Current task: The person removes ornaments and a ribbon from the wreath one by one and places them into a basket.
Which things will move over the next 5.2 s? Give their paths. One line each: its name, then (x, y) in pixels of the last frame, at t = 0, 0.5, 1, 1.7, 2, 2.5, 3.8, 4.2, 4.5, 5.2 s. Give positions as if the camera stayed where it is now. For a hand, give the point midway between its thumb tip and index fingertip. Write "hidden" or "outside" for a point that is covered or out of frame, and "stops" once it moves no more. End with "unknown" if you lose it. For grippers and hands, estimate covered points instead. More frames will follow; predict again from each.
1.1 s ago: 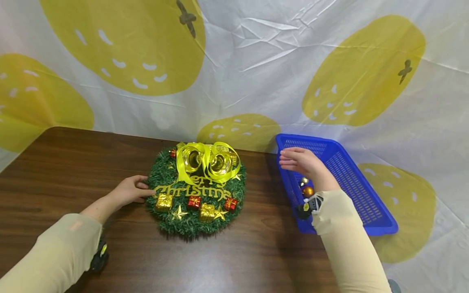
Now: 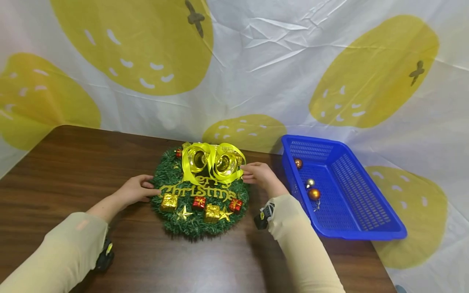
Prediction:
yellow satin ribbon: (212, 161) (212, 161) (212, 161) (212, 162) (212, 162) (212, 162) (209, 167) (208, 167) (210, 167) (218, 171)
right hand: (246, 166) (243, 167) (239, 169) (238, 168) (242, 169) (243, 175) (232, 182) (229, 181) (239, 182) (259, 187)

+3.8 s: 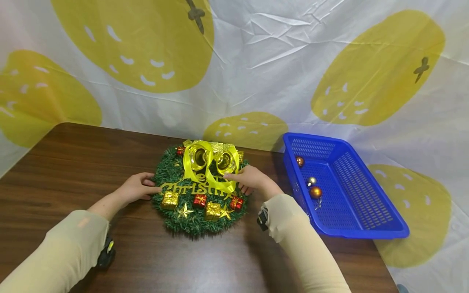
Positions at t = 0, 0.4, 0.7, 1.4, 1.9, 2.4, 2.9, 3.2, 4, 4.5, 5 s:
yellow satin ribbon: (210, 165) (209, 166) (211, 165) (219, 169) (215, 170) (211, 168) (211, 169) (211, 168) (213, 168) (222, 155) (224, 152)
right hand: (233, 180) (230, 179) (240, 180) (260, 185) (244, 175) (231, 181) (232, 186) (237, 189) (242, 190) (244, 178) (252, 163)

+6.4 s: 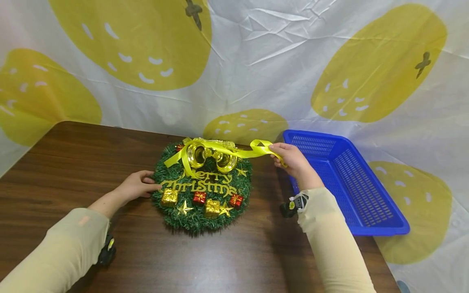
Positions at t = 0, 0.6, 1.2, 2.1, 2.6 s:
yellow satin ribbon: (229, 151) (241, 151) (261, 150) (305, 144) (327, 141)
right hand: (270, 148) (284, 140) (305, 135) (347, 118) (381, 101)

